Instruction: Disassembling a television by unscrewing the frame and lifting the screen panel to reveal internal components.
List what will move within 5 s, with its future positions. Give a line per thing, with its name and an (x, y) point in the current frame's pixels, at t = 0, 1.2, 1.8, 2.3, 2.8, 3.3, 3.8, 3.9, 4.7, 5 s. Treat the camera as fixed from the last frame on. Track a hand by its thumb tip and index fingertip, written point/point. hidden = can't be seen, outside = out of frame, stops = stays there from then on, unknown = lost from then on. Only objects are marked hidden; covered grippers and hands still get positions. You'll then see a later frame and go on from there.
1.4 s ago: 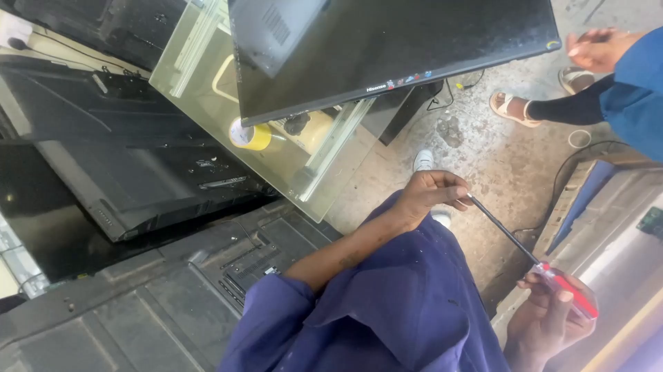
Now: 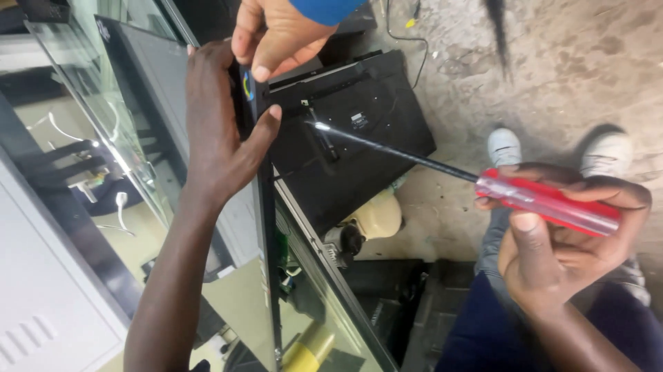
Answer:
red-handled screwdriver: (471, 178) (412, 174) (398, 177) (381, 200) (395, 187) (403, 183) (394, 172) (400, 168) (390, 160) (386, 161)
black Hisense flat-screen television: (212, 207) (195, 234) (184, 198) (204, 198) (202, 193) (204, 194) (208, 188) (210, 186) stops
small silver screw: (310, 123) (276, 101) (263, 109) (264, 113) (268, 116) (275, 119) (269, 116) (276, 114) (267, 113) hidden
left hand: (276, 103)/(252, 58) (272, 118)/(234, 70) (272, 118)/(237, 72) (272, 116)/(246, 74) (269, 118)/(247, 83) (273, 127)/(250, 87) (273, 127)/(251, 86) (273, 126)/(252, 87) (270, 122)/(253, 87) (271, 120)/(255, 91)
right hand: (523, 210)/(580, 195) (450, 196)/(487, 188) (436, 192)/(460, 186) (442, 241)/(401, 212) (436, 230)/(457, 215) (447, 220)/(491, 249) (456, 205)/(449, 182) (447, 219)/(479, 177) (425, 200)/(447, 153) (433, 156)/(410, 219)

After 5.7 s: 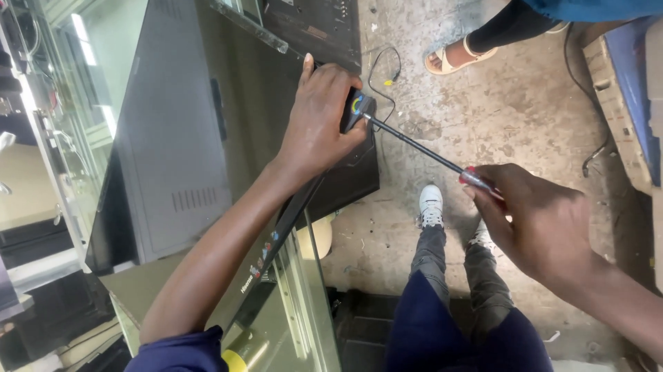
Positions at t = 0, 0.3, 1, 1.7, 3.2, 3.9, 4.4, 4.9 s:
red-handled screwdriver: (451, 165) (440, 169) (444, 165) (443, 172) (495, 272) (592, 296) (568, 339) (584, 359)
black Hisense flat-screen television: (202, 160) (200, 162) (201, 166) (203, 170) (168, 244) stops
left hand: (360, 116)/(357, 94) (362, 117)/(359, 91) (358, 115)/(357, 92) (357, 116)/(357, 94) (428, 343)/(433, 350) (429, 315)/(431, 305) (424, 322)/(428, 325) (416, 299)/(421, 298)
right hand: (474, 191)/(477, 173) (460, 194)/(458, 188) (471, 189)/(469, 172) (475, 187)/(450, 176) (509, 291)/(503, 277) (600, 319)/(596, 295) (576, 362)/(575, 326) outside/(584, 341)

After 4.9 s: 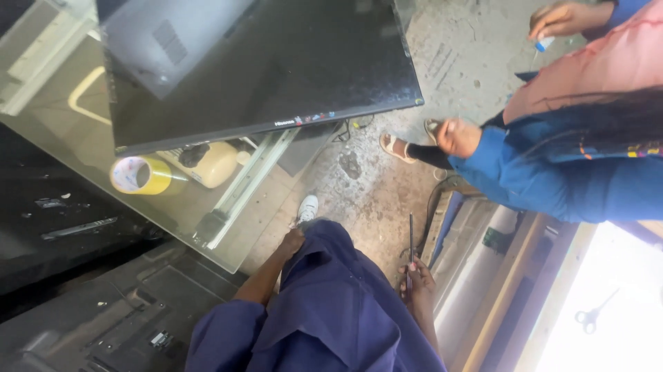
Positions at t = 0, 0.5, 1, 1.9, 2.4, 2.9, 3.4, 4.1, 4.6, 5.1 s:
red-handled screwdriver: (411, 258) (399, 239) (415, 256) (419, 246) (411, 254) (418, 251) (495, 213) (426, 220) (396, 223) (377, 231)
black Hisense flat-screen television: (254, 46) (254, 46) (254, 46) (254, 46) (272, 58) (272, 55) (258, 61) (274, 69) (275, 68) (263, 81)
left hand: (306, 235)/(305, 239) (375, 195)/(379, 188) (422, 162)/(427, 157) (386, 166)/(385, 175) (224, 150)/(218, 148) (228, 146)/(228, 144) (250, 147)/(254, 148) (273, 147)/(276, 146) (283, 148)/(287, 148) (350, 183)/(352, 187)
right hand: (411, 262)/(412, 255) (399, 254)/(396, 239) (410, 269)/(410, 255) (418, 261)/(417, 246) (410, 266)/(406, 252) (417, 267)/(413, 254) (492, 221)/(490, 212) (427, 225)/(423, 222) (397, 233)/(392, 224) (381, 247)/(378, 238)

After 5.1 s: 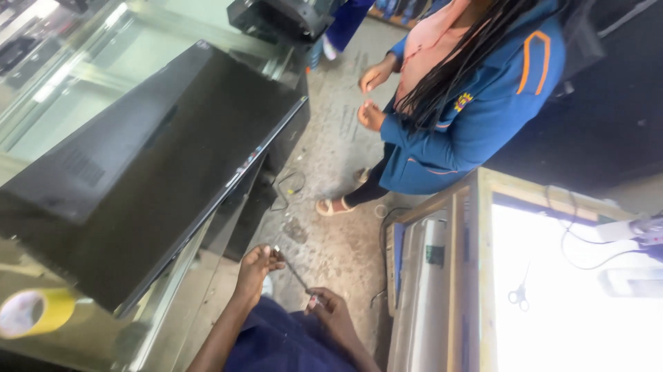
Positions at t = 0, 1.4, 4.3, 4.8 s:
red-handled screwdriver: (304, 286) (290, 307) hidden hidden
left hand: (266, 247)/(272, 251) (259, 261)/(261, 268) (241, 267)/(241, 270) (231, 263)/(229, 268)
right hand: (309, 300)/(307, 292) (298, 321)/(289, 320) unknown

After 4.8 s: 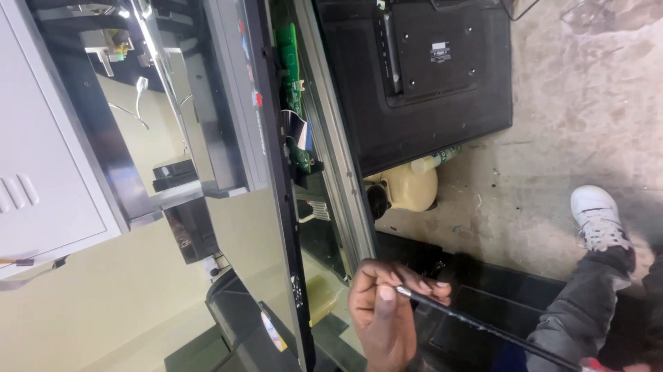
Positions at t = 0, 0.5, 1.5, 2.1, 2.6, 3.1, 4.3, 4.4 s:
red-handled screwdriver: hidden hidden (458, 245) hidden hidden (485, 248) (475, 222) (496, 219)
black Hisense flat-screen television: (192, 165) (192, 165) (232, 155) (240, 162) (240, 169) (230, 176) (201, 230) (200, 231)
small silver screw: (397, 288) (366, 239) (310, 200) hidden hidden (343, 191) hidden hidden
left hand: (388, 283)/(399, 285) (358, 242)/(369, 233) (330, 227)/(321, 196) (324, 224)/(318, 194) (330, 221)/(325, 194) (335, 212)/(334, 206) (323, 209)/(326, 208) (321, 209)/(326, 208)

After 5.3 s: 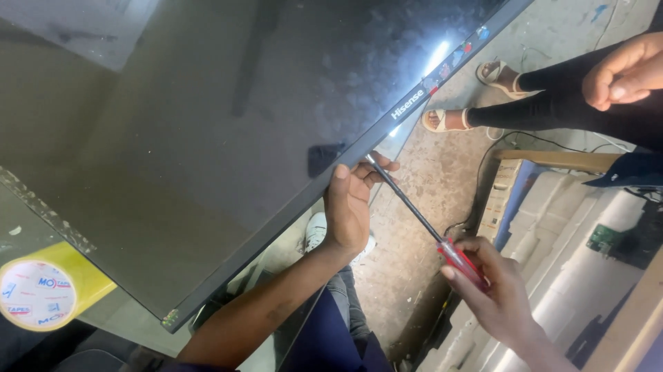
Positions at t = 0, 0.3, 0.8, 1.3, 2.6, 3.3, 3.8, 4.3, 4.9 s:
red-handled screwdriver: (433, 232) (436, 232) (443, 239) (448, 236) (445, 236) (520, 285) (497, 300) (497, 271) (477, 256)
black Hisense flat-screen television: (202, 93) (200, 93) (205, 93) (202, 91) (213, 91) (290, 31) stops
left hand: (341, 168)/(378, 157) (346, 169)/(384, 163) (356, 175)/(392, 170) (356, 179)/(396, 178) (357, 178)/(395, 179) (487, 215)/(483, 221) (555, 97)/(580, 105) (545, 112)/(564, 116) (451, 190)/(452, 201)
right hand: (446, 272)/(451, 256) (456, 249)/(429, 253) (457, 250)/(440, 257) (450, 260)/(458, 250) (449, 260)/(446, 241) (522, 304)/(518, 289) (498, 316)/(491, 307) (499, 281)/(495, 273) (481, 269)/(479, 254)

